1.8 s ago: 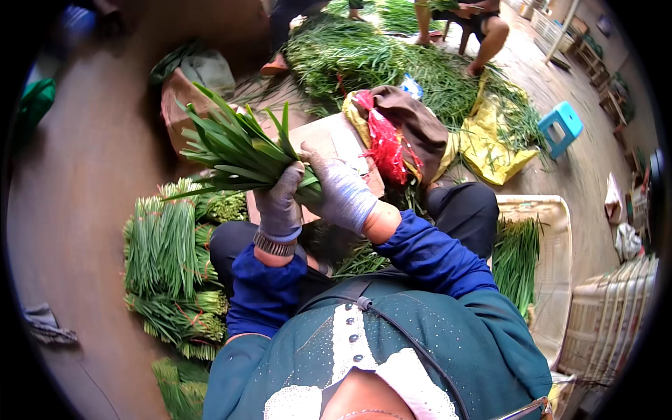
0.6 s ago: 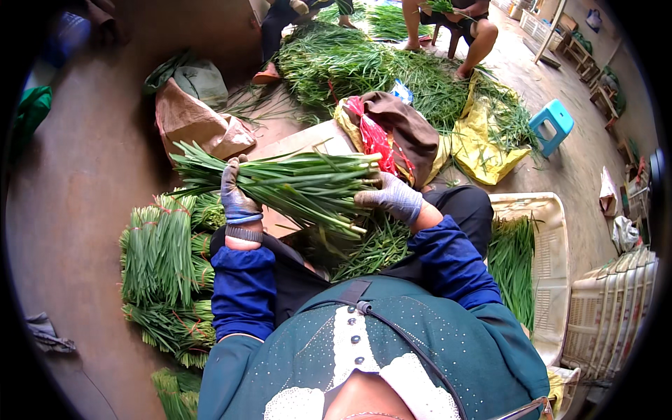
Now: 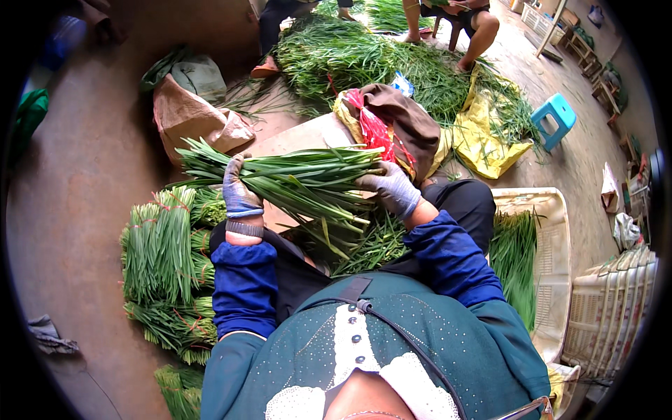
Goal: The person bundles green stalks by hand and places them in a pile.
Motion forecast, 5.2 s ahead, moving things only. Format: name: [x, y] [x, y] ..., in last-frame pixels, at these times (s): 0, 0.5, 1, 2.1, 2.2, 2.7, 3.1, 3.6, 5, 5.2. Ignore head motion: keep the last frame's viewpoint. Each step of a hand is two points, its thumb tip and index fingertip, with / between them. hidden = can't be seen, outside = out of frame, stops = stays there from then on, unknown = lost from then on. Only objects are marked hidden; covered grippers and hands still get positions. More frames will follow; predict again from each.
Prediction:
bunch of green stalks: [284, 181] [260, 180] [256, 182] [245, 191] [249, 190] [252, 187] [256, 190] [254, 191] [244, 188] [250, 185]
left hand: [238, 160]/[242, 156] [209, 166]/[212, 164] [216, 172]/[213, 163] [194, 182]/[194, 173] [203, 177]/[202, 170] [210, 173]/[211, 165] [206, 173]/[208, 165] [200, 177]/[202, 167] [188, 183]/[189, 174] [193, 179]/[195, 171]
right hand: [359, 181]/[352, 170] [400, 216]/[399, 212] [343, 166]/[340, 156] [341, 176]/[340, 165] [335, 184]/[335, 170] [334, 181]/[329, 174] [340, 189]/[337, 181] [347, 192]/[334, 171] [373, 223]/[363, 214] [349, 195]/[341, 172]

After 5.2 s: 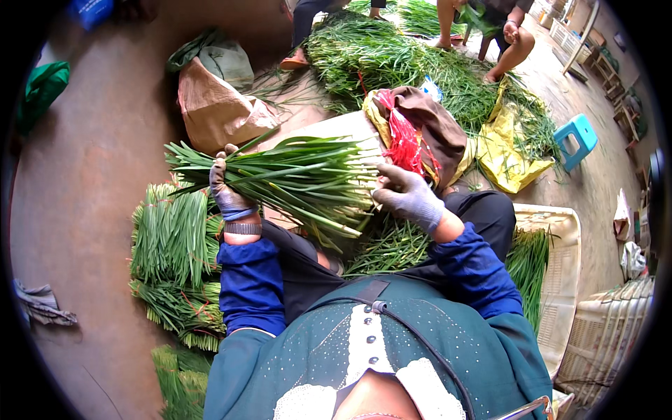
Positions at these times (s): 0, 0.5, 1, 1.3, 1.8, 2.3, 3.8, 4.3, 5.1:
bunch of green stalks: [275, 175] [282, 176] [279, 175] [269, 177] [278, 176] [276, 175] [272, 165] [279, 163] [266, 159]
left hand: [216, 165]/[220, 156] [234, 158]/[234, 152] [233, 157]/[234, 151] [219, 163]/[221, 156] [231, 161]/[229, 154] [219, 163]/[221, 155] [222, 161]/[221, 155] [225, 157]/[227, 151] [217, 158]/[222, 150]
right hand: [377, 195]/[370, 172] [359, 202]/[356, 177] [380, 192]/[378, 189] [398, 231]/[395, 221] [383, 178]/[384, 183] [380, 192]/[378, 175] [355, 190]/[351, 187] [355, 179]/[347, 168] [338, 204]/[343, 193]

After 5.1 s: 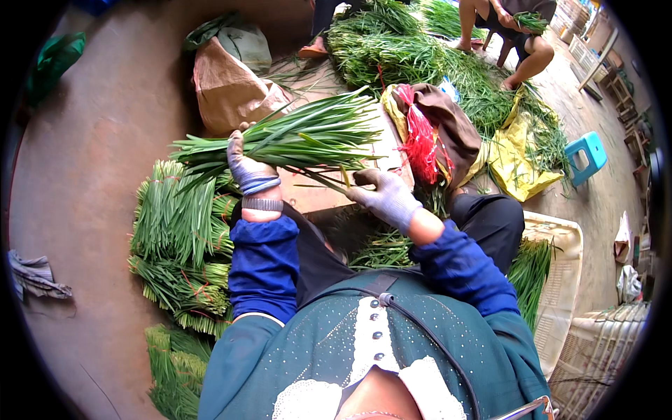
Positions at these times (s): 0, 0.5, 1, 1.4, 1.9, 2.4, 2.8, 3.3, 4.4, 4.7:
bunch of green stalks: [286, 141] [273, 142] [286, 142] [287, 142] [291, 146] [287, 148] [303, 151] [302, 151] [309, 182] [312, 174]
bunch of keys with white fob: hidden hidden hidden hidden hidden hidden hidden hidden [570, 100] [483, 130]
left hand: [235, 135]/[241, 127] [231, 139]/[230, 137] [245, 133]/[247, 127] [272, 134]/[270, 124] [252, 134]/[249, 127] [232, 136]/[234, 128] [256, 124]/[259, 118] [252, 126]/[256, 116] [278, 159]/[278, 153] [292, 155]/[297, 150]
right hand: [356, 193]/[360, 183] [404, 227]/[399, 222] [362, 168]/[361, 168] [363, 171]/[362, 182] [400, 189]/[403, 188] [516, 128]/[511, 122] [611, 106]/[601, 106] [620, 103]/[615, 107] [575, 89]/[569, 91] [486, 121]/[477, 120]

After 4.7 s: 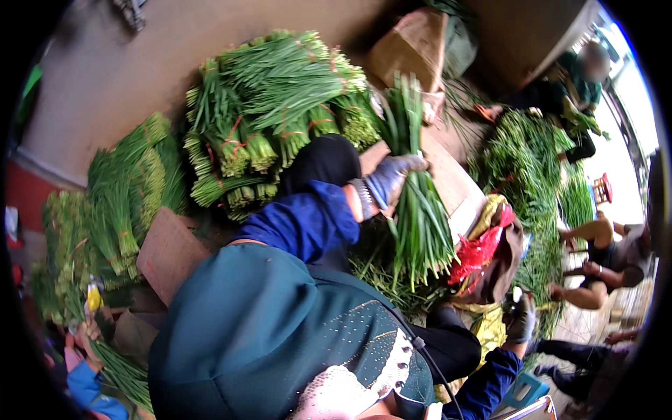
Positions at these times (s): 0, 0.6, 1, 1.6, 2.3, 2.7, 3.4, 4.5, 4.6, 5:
bunch of green stalks: [415, 189] [392, 152] [395, 161] [398, 176] [418, 189] [412, 185] [411, 186] [422, 199] stops
bunch of keys with white fob: [516, 298] [485, 201] [487, 232] [482, 255] [482, 262] [481, 263] [479, 262] [481, 268] stops
left hand: [421, 163]/[426, 163] [404, 163]/[405, 153] [389, 126]/[391, 116] [401, 133]/[404, 138] [420, 136]/[429, 135] [416, 136]/[422, 132] [412, 133]/[420, 133] [430, 148]/[436, 149] stops
right hand: [524, 296]/[521, 289] [490, 212]/[489, 199] [487, 251]/[496, 224] [491, 255]/[486, 252] [492, 262]/[489, 253] [493, 264]/[490, 254] [490, 262]/[486, 251] [494, 269]/[488, 255] stops

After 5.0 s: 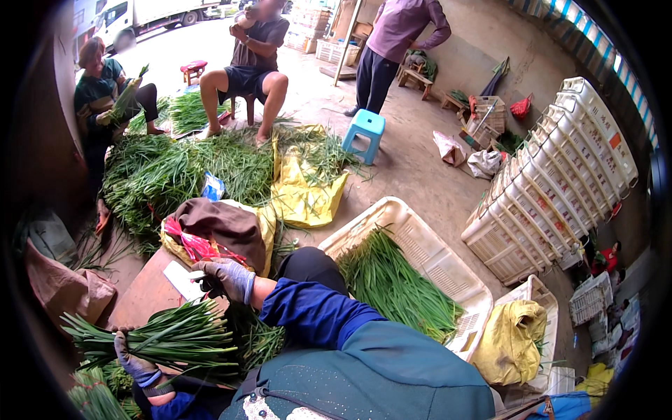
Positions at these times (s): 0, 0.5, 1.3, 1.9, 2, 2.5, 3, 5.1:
bunch of green stalks: [158, 338] [158, 338] [143, 344] [118, 334] [115, 327] [115, 316] [112, 317] hidden
bunch of keys with white fob: [201, 279] [202, 280] [188, 289] [158, 276] [162, 278] [178, 252] [161, 252] hidden
left hand: [116, 336]/[116, 327] [118, 336]/[116, 326] [131, 338]/[127, 326] [97, 323]/[99, 316] [98, 318]/[98, 309] [91, 323]/[90, 320] [109, 323]/[108, 317] unknown
right hand: [198, 265]/[191, 272] [198, 267]/[193, 271] [196, 288]/[183, 280] [164, 276]/[152, 266] [160, 269]/[154, 266] [175, 247]/[182, 253] [163, 237]/[163, 244] unknown

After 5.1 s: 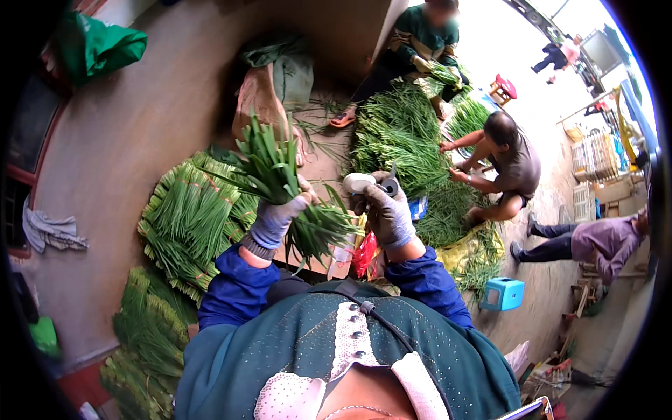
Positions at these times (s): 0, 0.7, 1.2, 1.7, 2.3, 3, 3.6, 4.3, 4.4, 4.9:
bunch of green stalks: [292, 199] [390, 199] [362, 226] [233, 180] [132, 80] [80, 110] [54, 133] [61, 121] [61, 117] [62, 126]
bunch of keys with white fob: [368, 185] hidden hidden [288, 221] [310, 221] [253, 143] [72, 94] [69, 91] [72, 87] [62, 97]
left hand: [306, 199]/[305, 189] [379, 213]/[383, 202] [345, 229]/[347, 214] [236, 205]/[233, 183] [117, 69]/[113, 66] [73, 95]/[73, 84] [37, 112]/[44, 96] [51, 102]/[47, 99] [56, 99]/[54, 94] [50, 114]/[48, 107]
right hand: [371, 189]/[370, 179] [390, 196]/[382, 189] [335, 227]/[326, 209] [295, 220]/[289, 217] [316, 230]/[313, 227] [254, 131]/[255, 128] [59, 92]/[66, 87] [55, 92]/[62, 84] [59, 88]/[64, 83] [50, 98]/[54, 92]

